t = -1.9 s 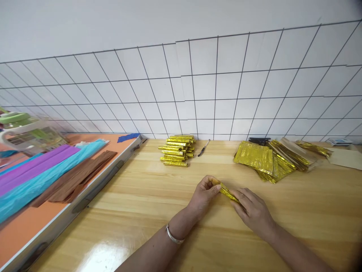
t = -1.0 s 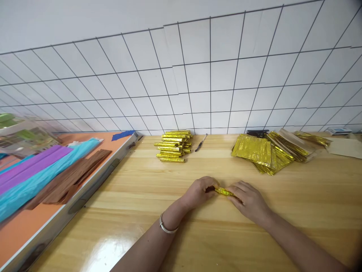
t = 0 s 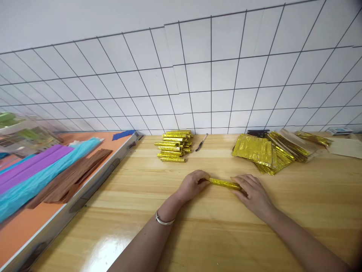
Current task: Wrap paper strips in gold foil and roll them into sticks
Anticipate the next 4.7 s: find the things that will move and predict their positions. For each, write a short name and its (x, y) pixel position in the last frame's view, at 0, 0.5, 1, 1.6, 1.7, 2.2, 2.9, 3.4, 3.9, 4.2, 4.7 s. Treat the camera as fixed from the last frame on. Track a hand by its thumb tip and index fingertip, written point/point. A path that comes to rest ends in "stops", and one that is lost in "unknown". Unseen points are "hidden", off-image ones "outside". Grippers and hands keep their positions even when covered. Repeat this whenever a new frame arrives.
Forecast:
right hand: (236, 190)/(231, 180) (238, 188)/(234, 183) (238, 188)/(234, 185) (238, 189)/(236, 190) (238, 189)/(236, 190) (238, 190)/(236, 191) (237, 188)/(235, 178) (236, 187)/(233, 181) (237, 186)/(234, 180) (237, 186)/(235, 185) (238, 187)/(233, 181)

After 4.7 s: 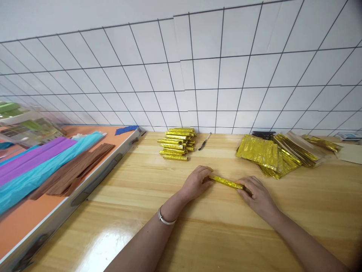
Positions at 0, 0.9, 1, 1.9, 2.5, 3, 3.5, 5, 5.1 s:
rolled gold foil stick: (226, 182) (218, 181) (219, 183) (194, 168) (185, 162) (180, 163) (178, 164) (167, 132) (167, 131)
left hand: (213, 183)/(215, 178) (222, 187)/(223, 184) (222, 188)/(223, 186) (200, 169)/(201, 162) (182, 158)/(184, 155) (182, 157)/(183, 156) (181, 165)/(179, 160) (163, 130)/(161, 126) (159, 126)/(161, 124)
right hand: (242, 189)/(237, 184) (237, 201)/(233, 185) (237, 202)/(234, 187) (238, 201)/(232, 189) (236, 195)/(230, 184) (236, 195)/(231, 184) (235, 196)/(230, 185) (236, 195)/(230, 193) (235, 195)/(229, 193)

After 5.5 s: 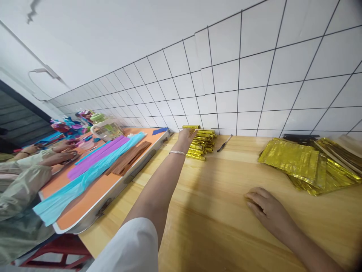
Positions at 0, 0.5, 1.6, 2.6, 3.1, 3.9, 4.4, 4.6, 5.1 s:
rolled gold foil stick: (191, 127) (201, 127) (206, 129) stops
gold foil sheet with tan paper back: (290, 159) (290, 159) (323, 177) (300, 165) (240, 184) (242, 179) (243, 179) (245, 186) (241, 194)
left hand: (191, 128)/(190, 126) (189, 121)/(191, 121) (227, 172)/(228, 169) (233, 180)/(229, 160) (225, 171)/(227, 164) (231, 196)/(237, 174) (224, 181)/(232, 179) (224, 181)/(229, 180) (224, 182)/(225, 182)
right hand: (251, 203)/(245, 200) (251, 203)/(246, 201) (294, 188)/(300, 192) (299, 201)/(297, 194) (287, 192)/(270, 184) (261, 203)/(261, 181) (265, 197)/(266, 196) (262, 199)/(261, 199) (258, 203)/(261, 207)

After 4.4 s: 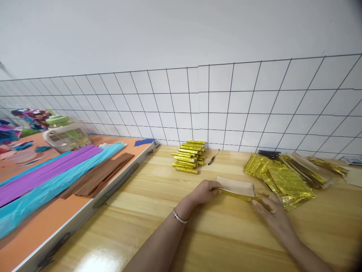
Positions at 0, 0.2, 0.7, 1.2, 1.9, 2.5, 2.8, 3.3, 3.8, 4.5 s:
gold foil sheet with tan paper back: (235, 189) (238, 195) (235, 203) (234, 205) (239, 199) (241, 196) (241, 195) (241, 195) (240, 196) (240, 203)
left hand: (220, 192)/(225, 190) (221, 192)/(224, 191) (220, 193)/(219, 194) (218, 195)/(218, 185) (224, 190)/(217, 185) (223, 185)/(218, 183) (222, 184)/(219, 185) (221, 183)/(219, 184) (220, 182)/(219, 184) (229, 202)/(229, 203)
right hand: (255, 203)/(254, 202) (254, 205)/(251, 205) (249, 210)/(251, 213) (249, 210)/(251, 212) (254, 203)/(255, 204) (259, 200)/(259, 203) (259, 200)/(259, 198) (259, 199)/(258, 202) (258, 199)/(263, 209) (255, 204)/(258, 208)

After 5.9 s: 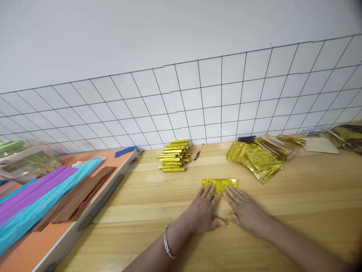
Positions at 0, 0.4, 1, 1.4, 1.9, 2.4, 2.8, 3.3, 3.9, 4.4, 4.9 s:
gold foil sheet with tan paper back: (220, 186) (219, 187) (216, 183) (218, 182) (219, 180) (217, 181) (219, 178) (216, 179) (213, 180) (215, 179) (217, 179)
left hand: (224, 226)/(222, 194) (214, 224)/(213, 193) (208, 197)/(208, 196) (212, 186)/(211, 185) (215, 189)/(216, 176) (215, 189)/(213, 176) (220, 182)/(220, 173) (221, 185)/(219, 171) (213, 185)/(211, 173) (211, 188)/(206, 173) (207, 188)/(203, 172)
right hand: (230, 216)/(224, 194) (239, 214)/(232, 194) (237, 201)/(230, 185) (236, 199)/(231, 185) (208, 188)/(210, 173) (220, 185)/(221, 171) (223, 182)/(225, 171) (211, 177)/(210, 170) (216, 179)/(216, 170) (226, 181)/(227, 168) (231, 179)/(231, 168)

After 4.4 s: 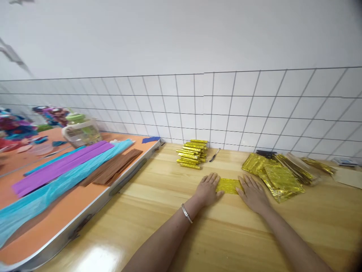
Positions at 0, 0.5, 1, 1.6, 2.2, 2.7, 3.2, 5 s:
gold foil sheet with tan paper back: (228, 186) (230, 187) (230, 188) (229, 185) (227, 181) (227, 181) (225, 184) (226, 196)
left hand: (224, 192)/(221, 177) (221, 192)/(218, 176) (213, 186)/(216, 178) (213, 183)/(214, 175) (218, 184)/(222, 182) (217, 193)/(219, 191) (214, 186)/(215, 181) (220, 199)/(221, 187)
right hand: (239, 191)/(242, 178) (244, 190)/(246, 180) (246, 190)/(247, 191) (249, 186)/(247, 185) (246, 195)/(241, 191) (242, 197)/(240, 195) (240, 190)/(243, 198) (220, 258)/(213, 238)

